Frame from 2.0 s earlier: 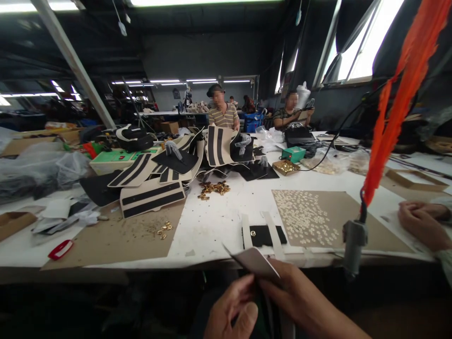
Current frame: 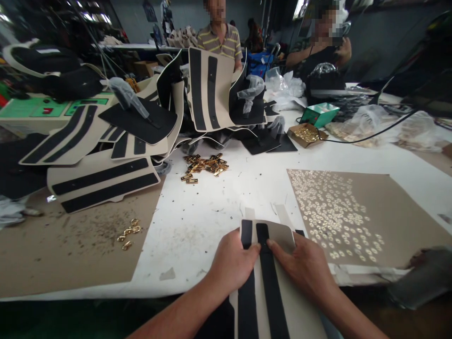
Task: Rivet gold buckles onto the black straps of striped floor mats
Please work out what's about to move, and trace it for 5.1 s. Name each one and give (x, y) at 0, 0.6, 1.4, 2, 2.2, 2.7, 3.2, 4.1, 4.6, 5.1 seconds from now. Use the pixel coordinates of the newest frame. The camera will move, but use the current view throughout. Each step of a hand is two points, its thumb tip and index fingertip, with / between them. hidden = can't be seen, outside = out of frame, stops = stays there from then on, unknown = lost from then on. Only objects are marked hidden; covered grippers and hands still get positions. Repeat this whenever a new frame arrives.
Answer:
beige and black striped mat: (272, 290) (274, 298) (278, 307) (279, 316) (279, 318) (280, 319) (276, 314) (276, 317) (281, 323) (278, 317)
gray electric screwdriver: (422, 281) (422, 281) (422, 281) (422, 281) (422, 281) (422, 281) (422, 281) (422, 281) (432, 281) (429, 255)
left hand: (257, 245)/(263, 243) (255, 245)/(248, 214) (262, 249)/(265, 242) (263, 255)/(266, 246) (264, 256)/(267, 246) (266, 258)/(266, 247) (267, 260)/(263, 246) (265, 257)/(266, 244) (265, 257)/(268, 246) (269, 261)/(268, 245)
right hand: (272, 239)/(274, 240) (271, 237)/(276, 237) (340, 263)/(331, 251) (333, 274)/(327, 270) (336, 282)/(329, 277) (333, 277)/(325, 272) (265, 247)/(265, 253) (284, 251)/(276, 245) (415, 291)/(422, 275) (393, 269)/(381, 246)

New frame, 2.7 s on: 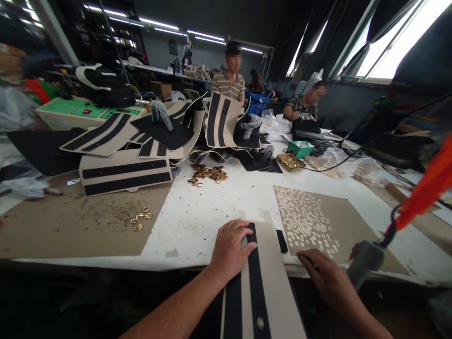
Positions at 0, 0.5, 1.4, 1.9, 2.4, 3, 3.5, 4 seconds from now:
beige and black striped mat: (260, 287) (257, 282) (257, 287) (261, 292) (259, 286) (256, 276) stops
gray electric screwdriver: (363, 264) (363, 264) (363, 264) (365, 266) (345, 229) (290, 206) (283, 205) (268, 205)
right hand: (300, 259)/(296, 259) (253, 234)/(253, 240) (266, 235)/(261, 232) (351, 269)/(360, 264) (325, 234)/(324, 227) (262, 206)/(267, 217) (255, 210)/(261, 221) (244, 211)/(253, 217)

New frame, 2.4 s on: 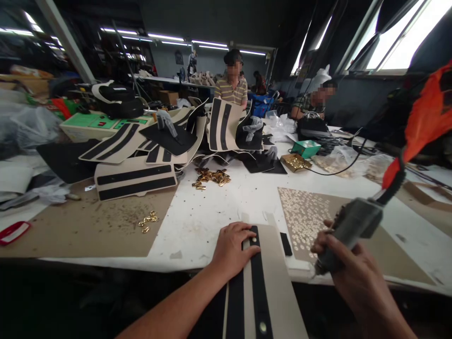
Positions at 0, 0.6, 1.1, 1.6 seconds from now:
beige and black striped mat: (261, 290) (258, 279) stops
gray electric screwdriver: (350, 233) (290, 208) (283, 207) (268, 206)
right hand: (328, 238)/(328, 231) (262, 208)/(268, 220) (255, 213)/(262, 223) (245, 214)/(253, 220)

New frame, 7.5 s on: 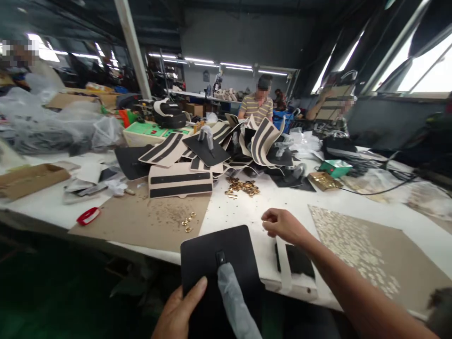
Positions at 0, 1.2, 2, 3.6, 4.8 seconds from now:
beige and black striped mat: (222, 282) (258, 254) (259, 253) (258, 253) hidden
gold oval buckle: (263, 222) (291, 252) (290, 252) (290, 254) hidden
left hand: (210, 276)/(214, 265) (246, 234)/(248, 230) stops
right hand: (265, 226)/(263, 225) (298, 251)/(293, 254) (297, 249)/(294, 254) (294, 253)/(290, 255) unknown

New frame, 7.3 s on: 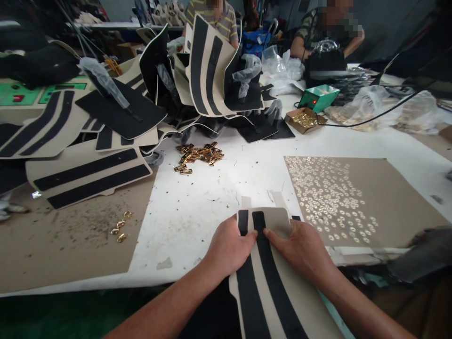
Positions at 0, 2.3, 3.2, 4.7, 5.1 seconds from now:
beige and black striped mat: (275, 281) (267, 274) (277, 300) (278, 302) (279, 303)
left hand: (253, 231)/(257, 226) (264, 255)/(260, 234) (260, 239)/(260, 223) stops
right hand: (267, 228)/(273, 235) (331, 250)/(319, 241) (337, 244)/(327, 238) (336, 244)/(334, 247) (334, 245)/(335, 249)

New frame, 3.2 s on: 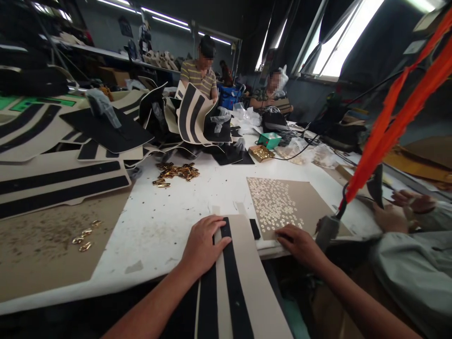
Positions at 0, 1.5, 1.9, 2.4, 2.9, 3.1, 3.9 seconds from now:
beige and black striped mat: (237, 284) (237, 286) (238, 286) (239, 285) (236, 285) (233, 266) (235, 280)
right hand: (279, 238)/(274, 236) (278, 237)/(278, 241) (277, 239)/(279, 243) (279, 237)/(278, 236) (277, 239)/(277, 242) (275, 241)/(272, 245) (289, 238)/(286, 239)

